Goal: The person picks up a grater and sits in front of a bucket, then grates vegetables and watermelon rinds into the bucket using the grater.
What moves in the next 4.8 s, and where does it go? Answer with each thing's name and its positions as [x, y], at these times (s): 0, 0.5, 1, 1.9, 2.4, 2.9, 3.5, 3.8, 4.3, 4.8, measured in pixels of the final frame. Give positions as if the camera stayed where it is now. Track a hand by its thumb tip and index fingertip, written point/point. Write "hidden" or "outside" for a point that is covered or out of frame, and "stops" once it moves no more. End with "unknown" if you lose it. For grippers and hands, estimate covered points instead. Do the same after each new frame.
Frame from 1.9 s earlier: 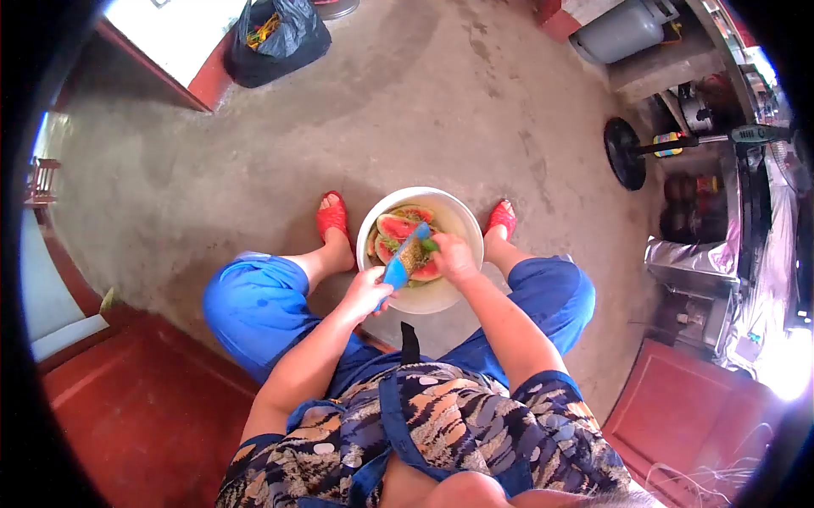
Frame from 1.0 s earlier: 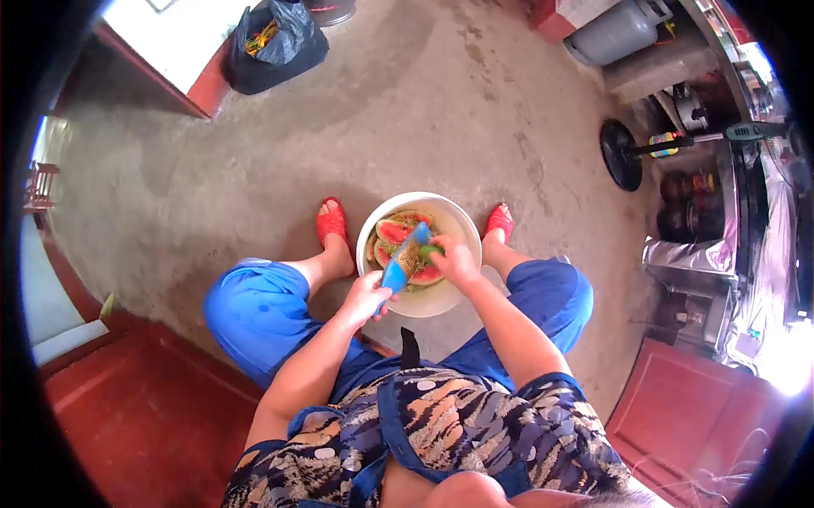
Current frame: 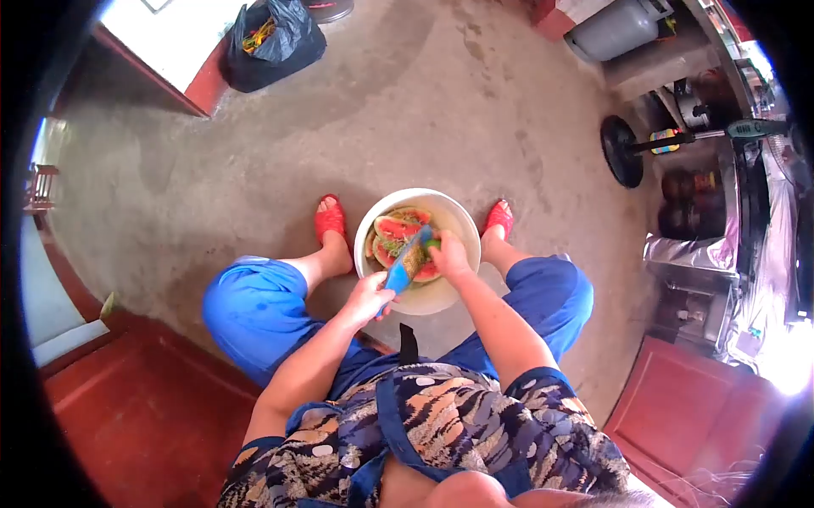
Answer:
small green rind piece: [432, 245] [431, 248] [410, 267] [422, 252] [435, 244] [415, 261] [428, 248] [414, 257] [413, 259] [430, 243]
right hand: [427, 250]/[431, 239] [431, 239]/[438, 236] [415, 276]/[412, 256] [427, 259]/[426, 241] [433, 250]/[438, 235] [418, 259]/[426, 249] [427, 241]/[436, 238] [414, 249]/[421, 243] [414, 260]/[416, 248] [427, 244]/[434, 236]

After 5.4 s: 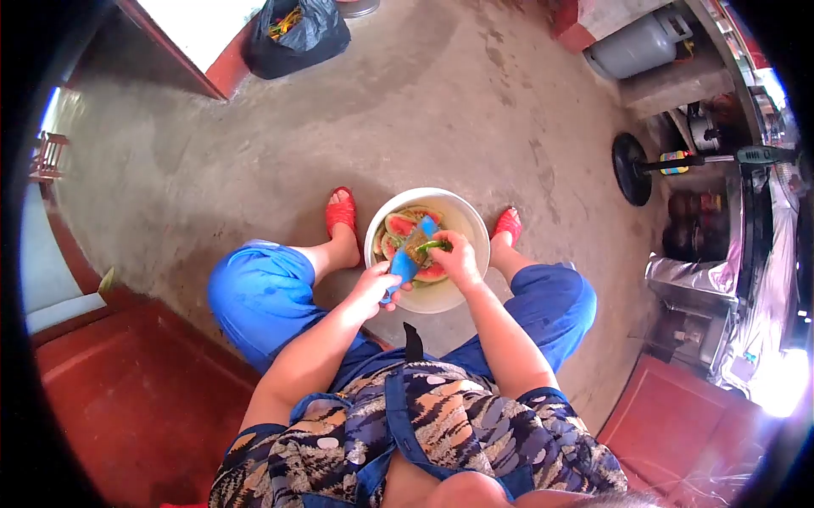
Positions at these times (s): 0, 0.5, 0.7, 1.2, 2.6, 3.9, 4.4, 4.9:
blue handheld grater: [412, 250] [412, 249] [413, 251] [417, 257] [416, 254] [412, 243] [411, 245] [397, 235]
small green rind piece: [434, 246] [426, 259] [426, 262] [441, 244] [436, 248] [421, 242] hidden hidden
left hand: [400, 278]/[406, 270] [399, 278]/[406, 273] [400, 280]/[406, 275] [399, 286]/[404, 280] [402, 287]/[408, 279] [400, 278]/[405, 269] [395, 278]/[401, 270] [381, 273]/[378, 257]
right hand: [433, 248]/[437, 238] [422, 264]/[429, 253] [423, 269]/[432, 255] [433, 250]/[440, 241] [432, 249]/[440, 243] [422, 243]/[430, 244] [422, 236]/[429, 237] [437, 229]/[444, 221]

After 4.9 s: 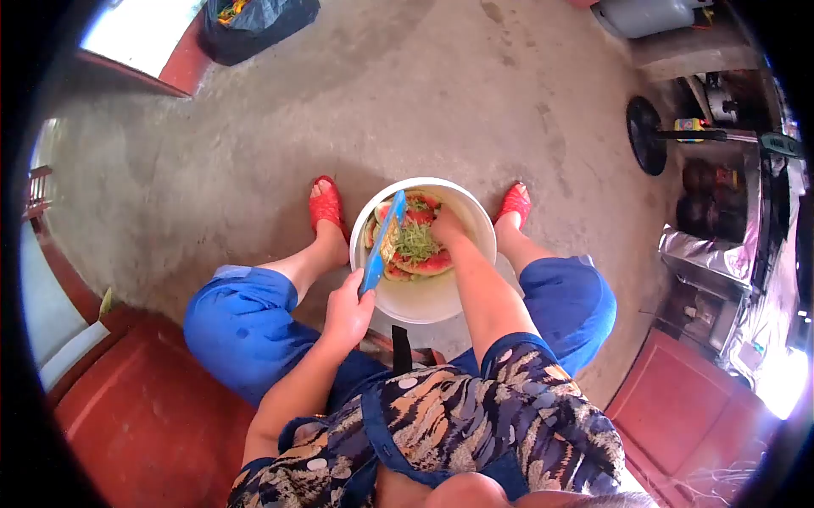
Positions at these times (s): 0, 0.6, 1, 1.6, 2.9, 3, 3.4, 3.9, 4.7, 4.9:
large watermelon wedge with striped rind: hidden [402, 269] [405, 271] [417, 257] [393, 271] [372, 303] [378, 300] [373, 332] [377, 316] [404, 275]
left hand: [369, 290]/[365, 269] [373, 291]/[370, 269] [380, 289]/[378, 267] [378, 287]/[374, 265] [381, 285]/[381, 269] [376, 277]/[375, 259] [377, 283]/[377, 264] [381, 287]/[384, 263] [380, 287]/[379, 263] [377, 296]/[379, 272]
right hand: [435, 215]/[443, 205] [398, 230]/[407, 229] [388, 241]/[397, 245] [412, 230]/[403, 239] [417, 263]/[432, 219] [414, 287]/[421, 238] [420, 281]/[426, 233] [416, 306]/[418, 253] [411, 292]/[417, 246] [419, 262]/[432, 221]

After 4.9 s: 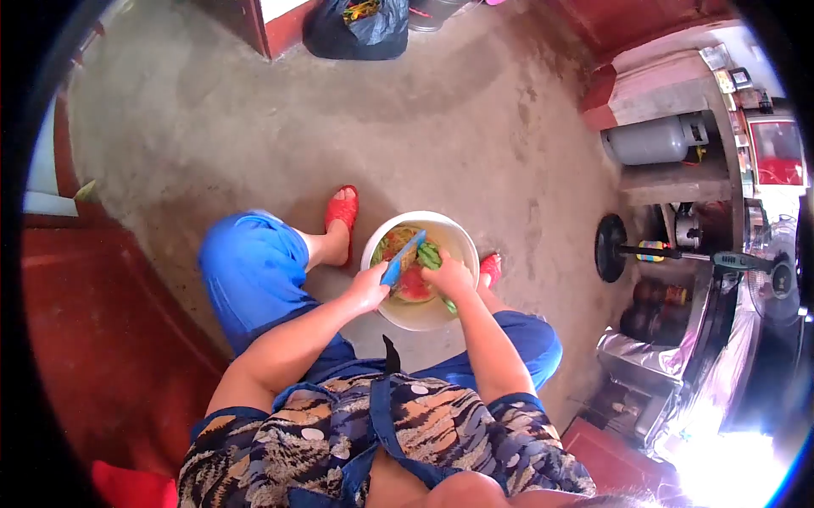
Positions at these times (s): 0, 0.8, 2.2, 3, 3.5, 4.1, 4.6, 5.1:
large watermelon wedge with striped rind: [432, 263] [431, 265] [422, 267] [421, 267] [429, 257] [441, 282] [426, 288] [427, 263]
right hand: [420, 275]/[437, 250] [422, 281]/[437, 254] [422, 280]/[431, 255] [415, 281]/[426, 255] [421, 272]/[432, 249] [448, 263]/[437, 262] [439, 311]/[427, 272] [431, 289]/[435, 256]

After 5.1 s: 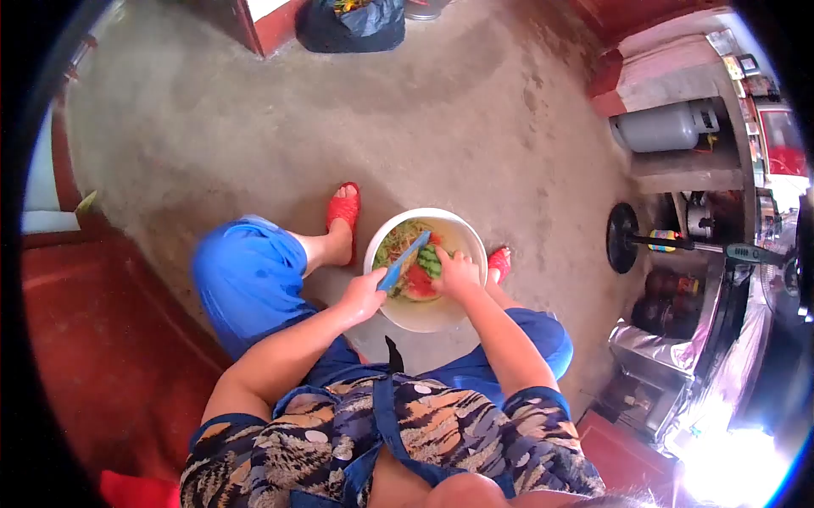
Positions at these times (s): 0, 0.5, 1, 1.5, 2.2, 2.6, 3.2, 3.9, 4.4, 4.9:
blue handheld grater: [402, 260] [407, 263] [414, 261] [414, 263] [412, 262] [415, 261] [422, 267] stops
large watermelon wedge with striped rind: [431, 263] [425, 276] [418, 289] [424, 274] [428, 269] [430, 264] [440, 266] stops
left hand: [385, 295]/[392, 277] [389, 294]/[394, 280] [393, 293]/[400, 278] [395, 291]/[399, 281] [390, 287]/[397, 275] [394, 294]/[396, 286] [395, 293]/[399, 286] [397, 292]/[398, 288] stops
right hand: [436, 290]/[440, 255] [437, 297]/[433, 264] [429, 306]/[425, 270] [427, 292]/[435, 263] [427, 287]/[443, 258] [429, 278]/[446, 257] [436, 288]/[449, 257] [431, 282]/[447, 260] [424, 273]/[448, 257] [427, 282]/[449, 261]

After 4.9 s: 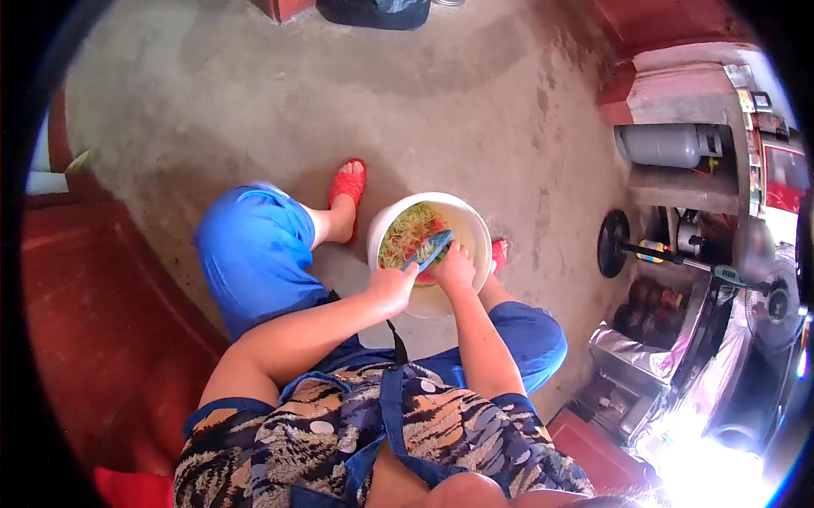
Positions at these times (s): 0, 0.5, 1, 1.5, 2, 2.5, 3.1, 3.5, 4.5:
blue handheld grater: [429, 251] [429, 243] [429, 243] [430, 253] [427, 251] [422, 236] [411, 257] [413, 249] [401, 243]
large watermelon wedge with striped rind: [441, 254] [428, 277] [430, 264] [441, 255] [438, 252] [440, 263] [433, 262] [442, 259] [443, 260]
left hand: [410, 277]/[408, 271] [404, 265]/[408, 262] [405, 271]/[405, 266] [406, 274]/[407, 270] [409, 274]/[407, 273] [400, 272]/[402, 254] [404, 287]/[408, 276] [402, 281]/[405, 263] [401, 272]/[399, 248]
right hand: [432, 267]/[454, 247] [434, 293]/[438, 254] [433, 279]/[443, 249] [434, 268]/[454, 244] [427, 262]/[452, 242] [444, 259]/[445, 248] [434, 263]/[445, 248] [449, 256]/[444, 249] [458, 269]/[442, 253]

